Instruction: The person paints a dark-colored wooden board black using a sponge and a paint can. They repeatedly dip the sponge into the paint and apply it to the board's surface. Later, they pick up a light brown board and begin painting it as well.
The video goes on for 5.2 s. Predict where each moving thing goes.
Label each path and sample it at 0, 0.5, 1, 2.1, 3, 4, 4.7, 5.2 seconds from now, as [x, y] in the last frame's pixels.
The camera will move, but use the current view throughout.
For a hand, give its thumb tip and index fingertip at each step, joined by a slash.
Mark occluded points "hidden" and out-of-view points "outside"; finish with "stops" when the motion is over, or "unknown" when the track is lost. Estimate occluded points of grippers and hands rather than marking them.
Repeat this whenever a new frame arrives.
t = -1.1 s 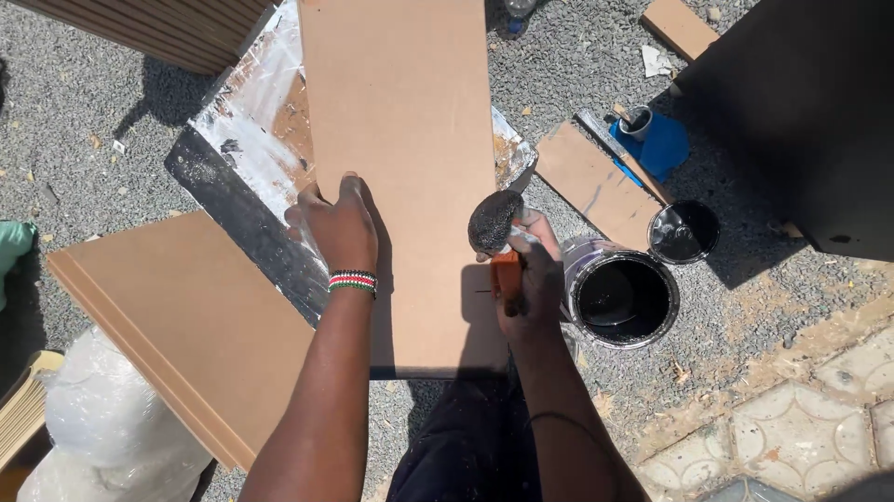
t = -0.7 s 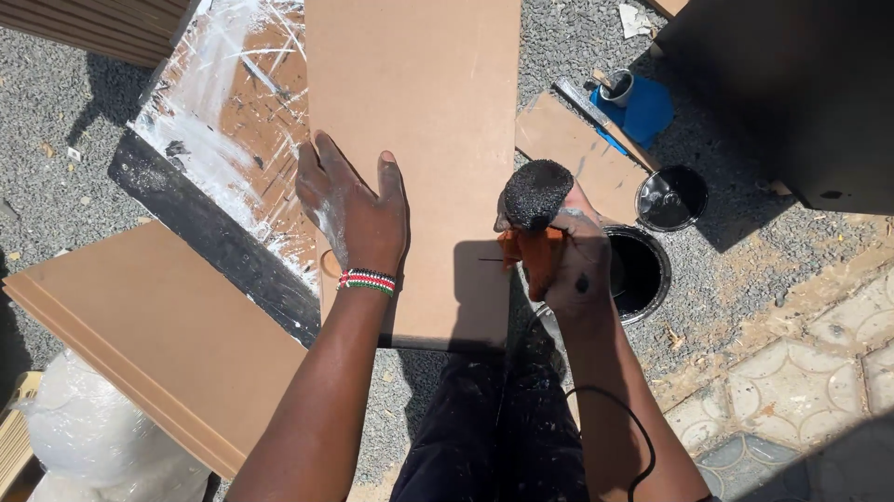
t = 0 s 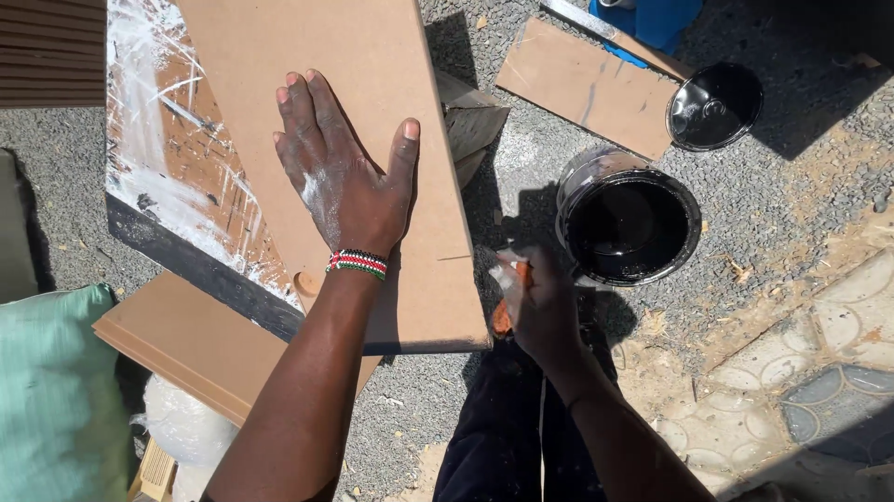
large light brown board: [349, 160] [341, 151] [334, 149] [341, 154] [341, 161] [353, 173] [352, 173] [344, 172]
black sponge roller with orange handle: [508, 290] [473, 211] [546, 291] [525, 331] [469, 195] [515, 339] [510, 303] [487, 255]
left hand: [411, 123]/[312, 77] [412, 118]/[314, 74] [407, 119]/[312, 73] [399, 123]/[315, 80] [415, 125]/[326, 87] [415, 121]/[337, 86] [413, 118]/[330, 81] [415, 116]/[316, 63]
right hand: [514, 283]/[508, 260] [479, 186]/[479, 181] [534, 281]/[535, 257] [519, 340]/[515, 306] [469, 173]/[479, 172] [516, 339]/[493, 319] [506, 297]/[484, 274] [492, 230]/[501, 249]

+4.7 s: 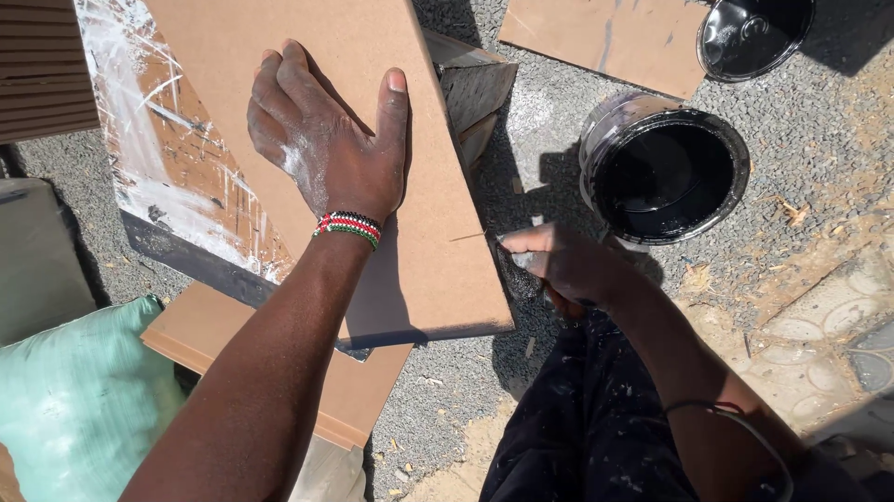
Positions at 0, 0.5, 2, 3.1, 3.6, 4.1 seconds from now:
black sponge roller with orange handle: [531, 272] [496, 223] [477, 220] [433, 135] [502, 121] [544, 284]
left hand: [392, 78]/[295, 48] [397, 76]/[277, 30] stops
right hand: [526, 267]/[500, 244] [498, 194]/[510, 215] [484, 210]/[483, 218] [446, 135]/[431, 122] [498, 111]/[493, 89] [529, 275]/[510, 264]

